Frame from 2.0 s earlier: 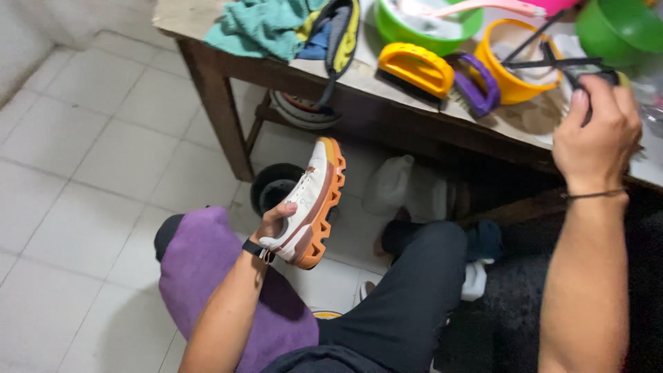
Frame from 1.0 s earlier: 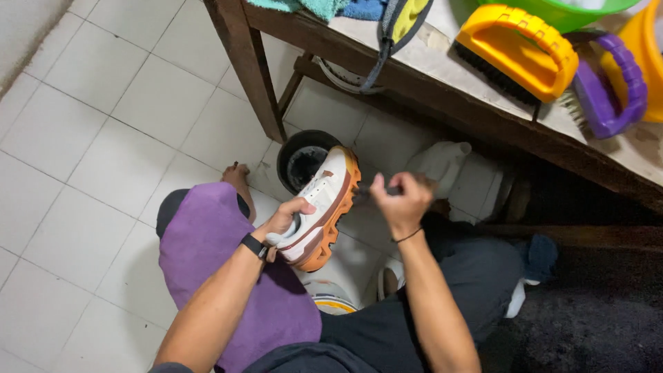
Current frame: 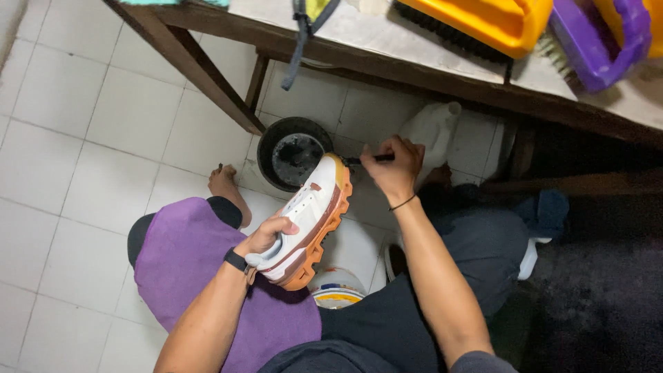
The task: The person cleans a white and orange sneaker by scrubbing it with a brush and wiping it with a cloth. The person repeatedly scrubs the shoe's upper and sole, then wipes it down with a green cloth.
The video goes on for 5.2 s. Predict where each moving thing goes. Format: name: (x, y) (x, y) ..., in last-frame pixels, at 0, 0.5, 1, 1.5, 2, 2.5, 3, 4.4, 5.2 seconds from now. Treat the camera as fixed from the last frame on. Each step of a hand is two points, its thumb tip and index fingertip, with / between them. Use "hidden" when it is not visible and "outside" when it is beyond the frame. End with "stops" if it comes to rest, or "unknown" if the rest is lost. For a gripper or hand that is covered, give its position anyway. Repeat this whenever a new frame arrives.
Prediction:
white and orange sneaker: (309, 222) (307, 227) (309, 230) (300, 218) (298, 208) (292, 195) (289, 194) (275, 182) (273, 176)
small black brush: (371, 159) (379, 158) (380, 162) (364, 178) (355, 177) (347, 180) (344, 180) (317, 201) (324, 193)
left hand: (299, 228)/(318, 209) (299, 235)/(320, 208) (295, 241)/(320, 201) (291, 228)/(308, 199) (290, 218)/(301, 194) (290, 210)/(293, 179) (289, 206)/(282, 165) (281, 186)/(275, 168) (274, 175)/(276, 171)
right hand: (361, 154)/(374, 162) (365, 154)/(382, 161) (363, 150)/(384, 161) (354, 161)/(373, 170) (349, 163)/(367, 174) (340, 171)/(358, 182) (335, 173)/(352, 183) (309, 191)/(327, 199) (316, 182)/(335, 192)

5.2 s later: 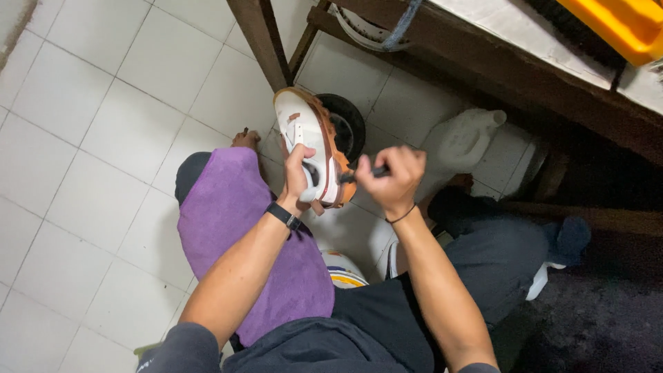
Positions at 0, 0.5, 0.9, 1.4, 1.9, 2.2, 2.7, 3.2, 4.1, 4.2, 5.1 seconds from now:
white and orange sneaker: (313, 148) (302, 144) (306, 146) (310, 146) (316, 157) (318, 157) (317, 161) (326, 163) (335, 162) (339, 162) (316, 148)
small black brush: (367, 174) (373, 174) (368, 187) (429, 166) outside outside outside (363, 202) (375, 180) (380, 172) (364, 192)
left hand: (317, 147)/(315, 144) (305, 143)/(304, 135) (310, 149)/(309, 135) (303, 147)/(305, 133) (299, 151)/(320, 130) (300, 151)/(317, 134) (302, 158)/(322, 151) (324, 162)/(330, 151) (328, 166)/(338, 162) (334, 168)/(343, 160) (318, 159)/(320, 148)
right hand: (361, 162)/(378, 175) (366, 162)/(383, 176) (359, 171)/(376, 185) (424, 157)/(442, 167) outside outside outside (355, 182)/(376, 188) (368, 162)/(384, 173) (374, 159)/(388, 171) (360, 169)/(377, 179)

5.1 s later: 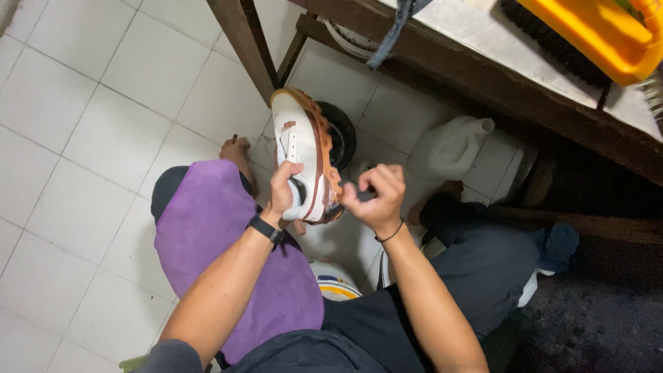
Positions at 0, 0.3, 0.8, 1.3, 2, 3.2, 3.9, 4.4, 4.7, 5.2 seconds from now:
white and orange sneaker: (306, 155) (301, 148) (298, 146) (290, 150) (284, 148) (305, 154) (317, 163) stops
small black brush: (354, 201) (362, 180) (366, 180) (358, 188) (357, 182) (365, 179) (359, 186) (360, 187) (365, 177) (354, 198)
left hand: (307, 167)/(310, 155) (309, 158)/(310, 144) (300, 155)/(298, 140) (292, 154)/(292, 147) (283, 152)/(283, 152) (309, 164)/(299, 137) (315, 173)/(303, 135) (315, 174)/(306, 134) stops
right hand: (350, 178)/(367, 188) (358, 171)/(371, 186) (367, 166)/(380, 179) (355, 173)/(370, 187) (355, 170)/(370, 185) (360, 168)/(374, 180) (352, 172)/(368, 184) (352, 173)/(367, 184) (355, 168)/(367, 181) (344, 179)/(362, 191)

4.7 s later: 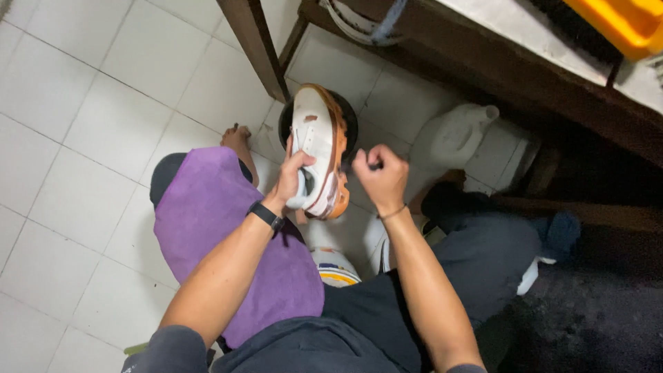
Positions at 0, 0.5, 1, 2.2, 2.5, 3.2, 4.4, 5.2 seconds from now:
small black brush: (365, 168) (354, 189) (347, 194) (361, 175) (364, 172) (367, 169) (346, 194) (352, 189)
left hand: (315, 165)/(307, 129) (318, 164)/(308, 127) (320, 166)/(311, 130) (319, 165)/(310, 129) (318, 163)/(309, 127) (320, 164)/(313, 129) (308, 155)/(291, 138) (308, 153)/(294, 135)
right hand: (355, 159)/(367, 171) (344, 170)/(362, 181) (344, 166)/(362, 178) (353, 162)/(368, 175) (356, 160)/(369, 173) (360, 155)/(373, 168) (345, 171)/(362, 186) (349, 167)/(366, 183)

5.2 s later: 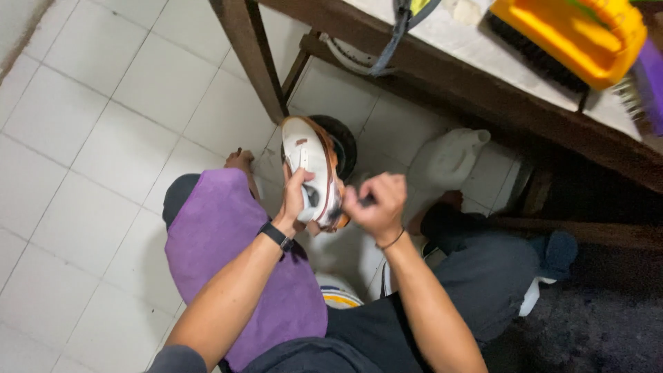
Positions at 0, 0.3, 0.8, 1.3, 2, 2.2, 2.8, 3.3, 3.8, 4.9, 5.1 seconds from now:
white and orange sneaker: (312, 171) (327, 183) (331, 196) (330, 203) (331, 212) (330, 212) (333, 210) (336, 224) (312, 183) (303, 206) (307, 200)
small black brush: (353, 206) (360, 201) (381, 188) (385, 187) (392, 183) (381, 196) (408, 173) (459, 193) outside outside outside
teal green cloth: hidden hidden hidden outside outside outside outside outside outside (321, 150) (324, 140)
left hand: (311, 173)/(297, 156) (326, 188)/(324, 157) (324, 202)/(329, 168) (323, 208)/(329, 170) (322, 219)/(332, 177) (321, 219)/(331, 177) (324, 218)/(337, 175) (335, 249)/(353, 173) (296, 198)/(315, 173) (307, 228)/(303, 155) (310, 221)/(294, 151)
right hand: (350, 185)/(366, 200) (359, 179)/(372, 194) (379, 175)/(392, 189) (382, 173)/(392, 189) (387, 171)/(398, 187) (379, 175)/(392, 190) (407, 163)/(415, 176) (471, 195)/(471, 194) outside (316, 120)/(326, 92) (326, 116)/(332, 92)

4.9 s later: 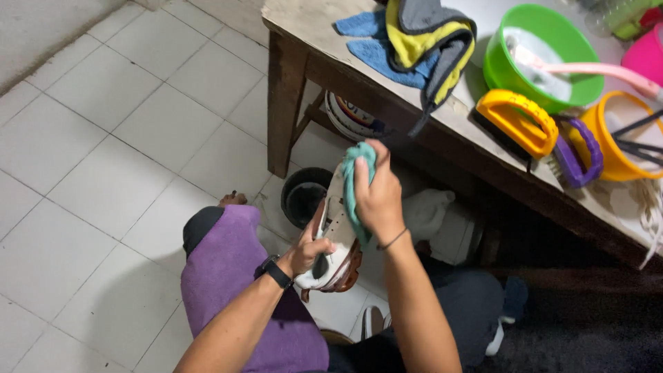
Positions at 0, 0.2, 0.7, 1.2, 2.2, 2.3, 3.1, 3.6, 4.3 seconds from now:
white and orange sneaker: (334, 230) (336, 226) (320, 205) (337, 222) (293, 190) (288, 188) (286, 189) (304, 190) (323, 202)
teal green cloth: (357, 184) (360, 177) (360, 234) (370, 194) (340, 271) (348, 257) (342, 268) (340, 214) (338, 237)
left hand: (338, 247)/(334, 190) (339, 243)/(325, 187) (317, 232)/(311, 207) (336, 242)/(325, 186) (294, 212)/(275, 175) (289, 203)/(289, 181) (286, 203)/(285, 182) (311, 214)/(300, 191) (321, 199)/(326, 204)
right hand: (361, 161)/(367, 144) (370, 159)/(370, 144) (370, 230)/(367, 221) (382, 185)/(382, 187) (345, 248)/(346, 250) (353, 248)/(353, 246) (347, 255)/(350, 249) (339, 218)/(343, 208) (317, 247)/(343, 216)

